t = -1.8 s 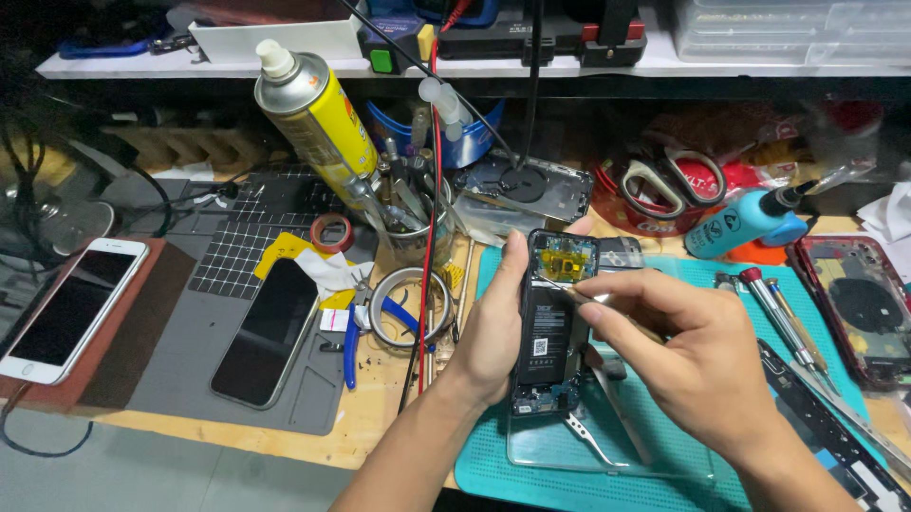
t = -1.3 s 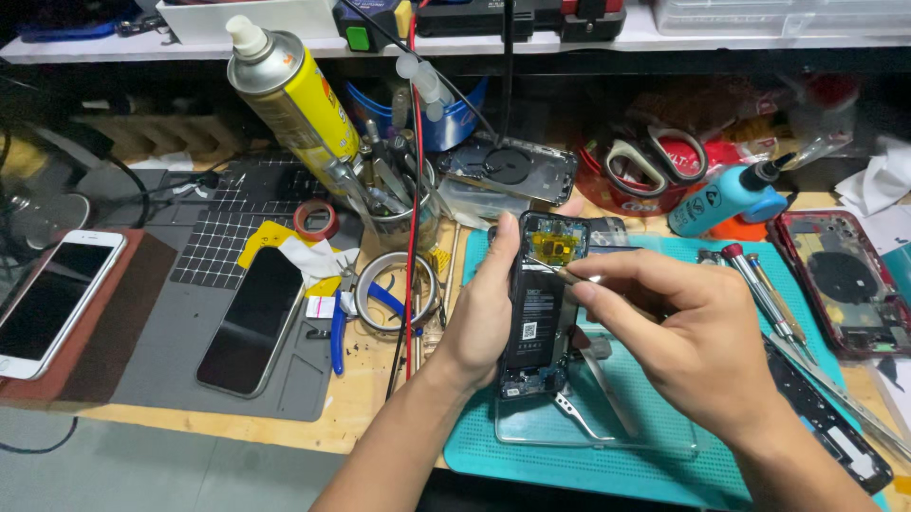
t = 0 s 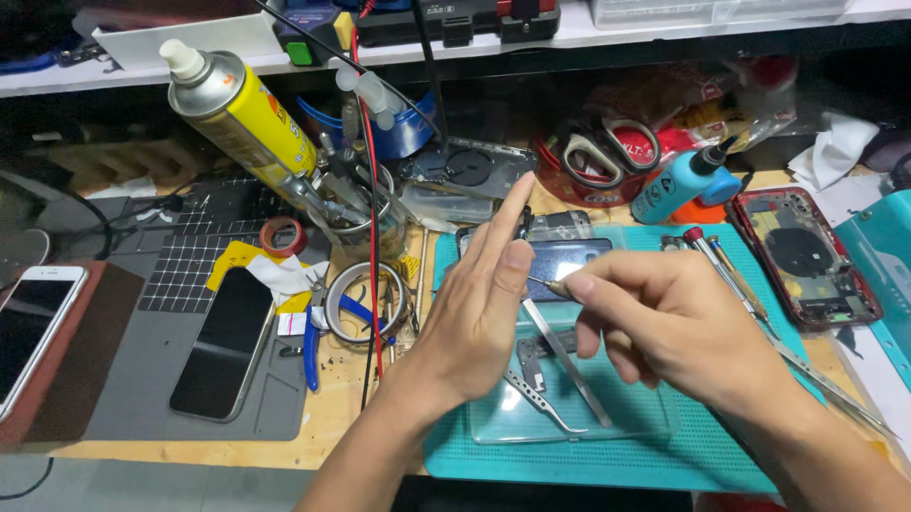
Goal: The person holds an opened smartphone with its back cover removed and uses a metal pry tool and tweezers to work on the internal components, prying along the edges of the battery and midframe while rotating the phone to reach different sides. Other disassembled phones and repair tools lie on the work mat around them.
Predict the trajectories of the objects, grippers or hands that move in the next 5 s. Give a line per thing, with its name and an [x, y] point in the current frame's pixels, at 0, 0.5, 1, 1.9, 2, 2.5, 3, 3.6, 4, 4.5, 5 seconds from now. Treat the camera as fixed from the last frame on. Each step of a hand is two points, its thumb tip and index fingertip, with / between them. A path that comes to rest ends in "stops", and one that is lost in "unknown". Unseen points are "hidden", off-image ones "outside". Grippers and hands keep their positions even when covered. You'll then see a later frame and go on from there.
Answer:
opened smartphone with exposed battery: [524, 225] [525, 221] [519, 229] [511, 234] [511, 236] [512, 234] [484, 308] [455, 357] [464, 368] [454, 355] [474, 319]
slim brass-handled screwdriver tool: [561, 289] [565, 289] [554, 288] [555, 293] [553, 292] [554, 295] [591, 318] [567, 335] [573, 336] [577, 294] [594, 333]
left hand: [515, 245]/[519, 179] [517, 242]/[519, 177] [514, 247]/[513, 183] [501, 251]/[507, 183] [500, 256]/[505, 179] [505, 252]/[507, 180] [461, 253]/[494, 199] [432, 264]/[521, 298] [463, 284]/[531, 334] [461, 267]/[506, 313] [448, 232]/[522, 262]
right hand: [571, 295]/[556, 274] [588, 287]/[569, 299] [576, 293]/[565, 308] [570, 302]/[555, 291] [570, 305]/[557, 293] [576, 294]/[548, 283] [582, 334]/[565, 300] [588, 342]/[595, 339] [595, 337]/[602, 342] [591, 306]/[585, 304] [585, 350]/[604, 339]

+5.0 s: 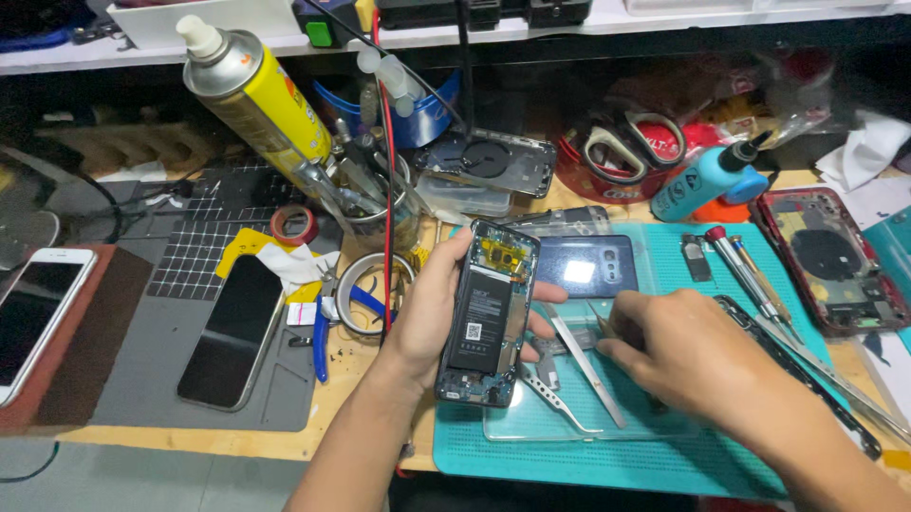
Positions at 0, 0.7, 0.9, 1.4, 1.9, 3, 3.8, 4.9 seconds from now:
opened smartphone with exposed battery: [487, 314] [476, 299] [484, 287] [541, 286] [544, 277] [544, 339] stops
slim brass-handled screwdriver tool: [609, 333] [623, 363] [628, 375] stops
curved perforated metal tweezers: [549, 397] [603, 309] [620, 282] [591, 276] [584, 265] [565, 317] [559, 313] [590, 300]
left hand: [463, 225]/[537, 257] [444, 239]/[526, 250] [475, 264]/[526, 239] [556, 237]/[573, 233] [480, 220]/[576, 217] [498, 285]/[565, 291] [497, 292]/[562, 273] [503, 287]/[579, 302]
right hand: [599, 350]/[618, 339] [543, 370]/[538, 344] [625, 283]/[624, 288] [603, 303]/[580, 252] [596, 267]/[569, 235] [579, 336]/[567, 301] [576, 335]/[568, 302] [614, 313]/[596, 284]

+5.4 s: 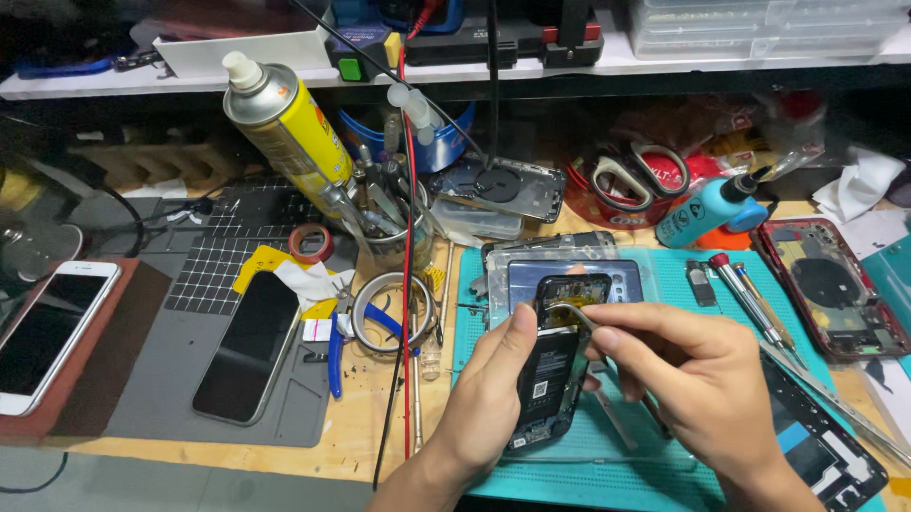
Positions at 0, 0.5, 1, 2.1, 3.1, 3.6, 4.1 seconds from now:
opened smartphone with exposed battery: [551, 364] [552, 364] [546, 288] [543, 362] [534, 366] [538, 360] [481, 343]
curved perforated metal tweezers: [589, 324] [595, 324] [604, 335] [605, 332] [573, 351] [651, 297] [600, 326]
left hand: [521, 306]/[586, 325] [523, 305]/[590, 323] [536, 315]/[543, 257] [505, 305]/[574, 316] [518, 317]/[553, 284] [489, 301]/[567, 302] [427, 290]/[502, 274]
right hand: [609, 338]/[590, 311] [614, 333]/[605, 326] [620, 351]/[620, 339] [609, 346]/[607, 324] [547, 342]/[550, 319] [617, 316]/[612, 314] [572, 348]/[582, 353]

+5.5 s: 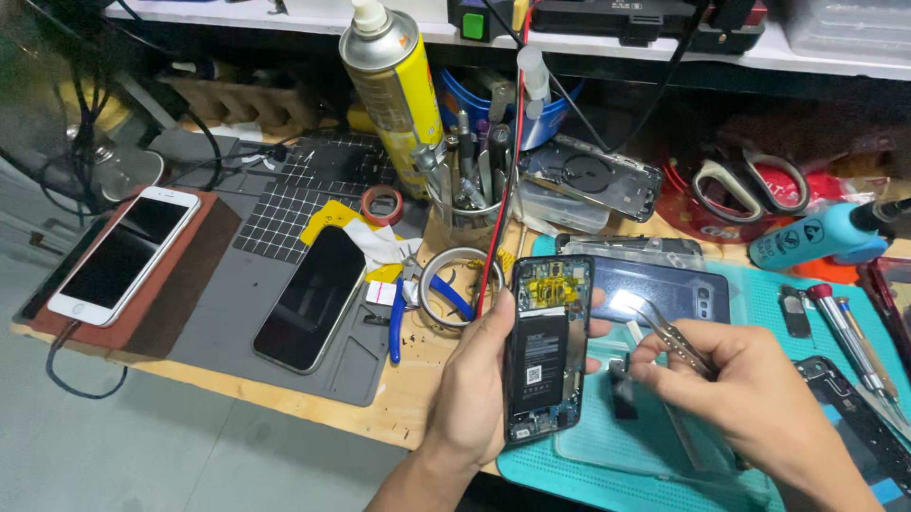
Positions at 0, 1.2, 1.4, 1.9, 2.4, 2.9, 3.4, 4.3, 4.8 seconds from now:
opened smartphone with exposed battery: [547, 350] [528, 344] [568, 370] [647, 311] [579, 302] [549, 333] [540, 324] [578, 321] [582, 326]
curved perforated metal tweezers: [679, 346] [661, 340] [731, 307] [798, 280] [777, 289] [842, 358] [822, 350] [858, 360] [849, 366]
left hand: [500, 288]/[579, 286] [483, 280]/[561, 277] [537, 296]/[613, 316] [534, 250]/[639, 281] [617, 317]/[615, 266] [590, 341]/[581, 288] [576, 329]/[569, 276] [633, 341]/[612, 265] [633, 343]/[623, 270]
right hand: [647, 375]/[646, 370] [617, 337]/[623, 338] [670, 319]/[653, 310] [765, 293]/[740, 303] [784, 308]/[791, 235] [866, 358]/[757, 277] [815, 330]/[719, 264] [791, 363]/[775, 330] [778, 358]/[770, 336]

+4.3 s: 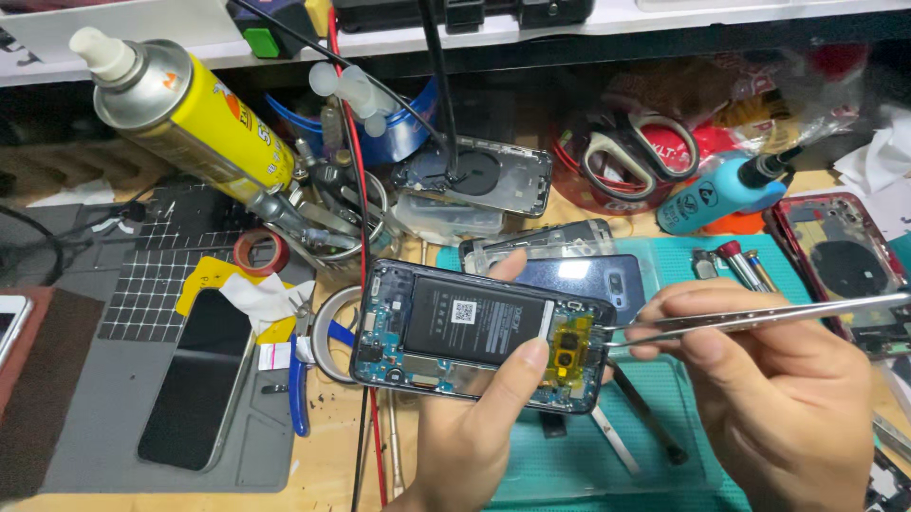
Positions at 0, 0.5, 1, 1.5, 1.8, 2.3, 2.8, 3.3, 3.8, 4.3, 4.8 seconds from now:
opened smartphone with exposed battery: [481, 336] [488, 340] [488, 362] [486, 374] [484, 378] [483, 395] [478, 394] [483, 404] [487, 399] [484, 381] [483, 375]
curved perforated metal tweezers: [762, 317] [755, 324] [754, 351] [753, 362] [756, 371] [755, 399] [756, 391] [760, 377] [760, 353] [757, 355] [756, 362]
left hand: [537, 349]/[509, 263] [538, 351]/[523, 265] [547, 377]/[529, 285] [545, 385]/[527, 297] [547, 392]/[525, 302] [541, 408]/[528, 313] [535, 410]/[516, 310] [544, 411]/[525, 311] [549, 405]/[532, 309] [543, 397]/[524, 301] [541, 391]/[519, 300]
right hand: [701, 332]/[682, 298] [689, 328]/[679, 305] [694, 347]/[685, 324] [701, 360]/[694, 331] [701, 367]/[695, 338] [708, 379]/[706, 348] [722, 377]/[721, 354] [723, 373]/[712, 339] [728, 352]/[713, 327] [721, 359]/[707, 337] [722, 354]/[715, 330]

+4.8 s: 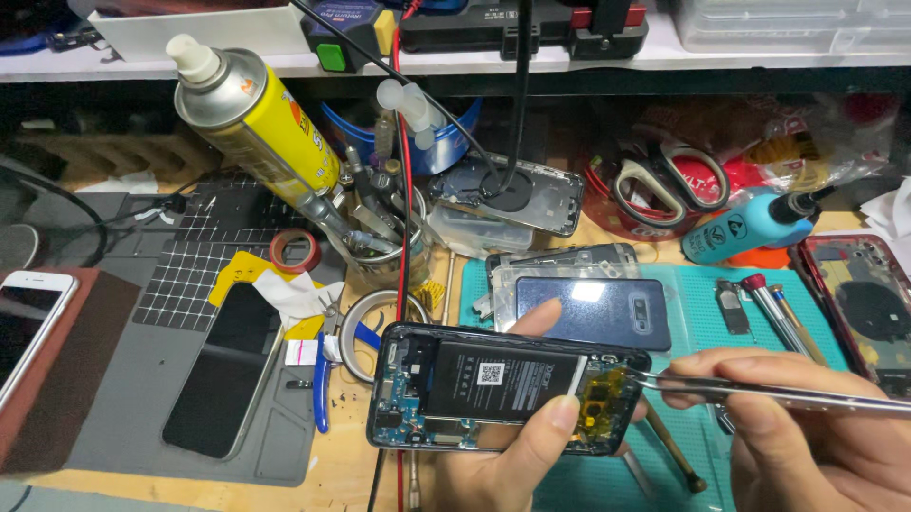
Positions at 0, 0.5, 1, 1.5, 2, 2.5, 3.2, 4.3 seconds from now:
opened smartphone with exposed battery: [507, 388] [512, 408] [511, 392] [508, 386] [502, 371] [498, 357] [495, 355] [483, 361]
curved perforated metal tweezers: [783, 397] [781, 403] [783, 382] [796, 361] [797, 388] [812, 400] [788, 398] [772, 422]
left hand: [566, 409]/[546, 318] [578, 418]/[554, 318] [575, 407]/[552, 311] [563, 404]/[547, 305] [560, 385]/[535, 295] [574, 383]/[535, 286] [580, 374]/[558, 299] [566, 378]/[550, 308]
right hand: [748, 387]/[741, 362] [719, 386]/[717, 360] [728, 379]/[713, 355] [765, 365]/[742, 340] [745, 383]/[749, 351] [756, 375]/[768, 348] [709, 380]/[704, 357] [697, 406]/[700, 377]

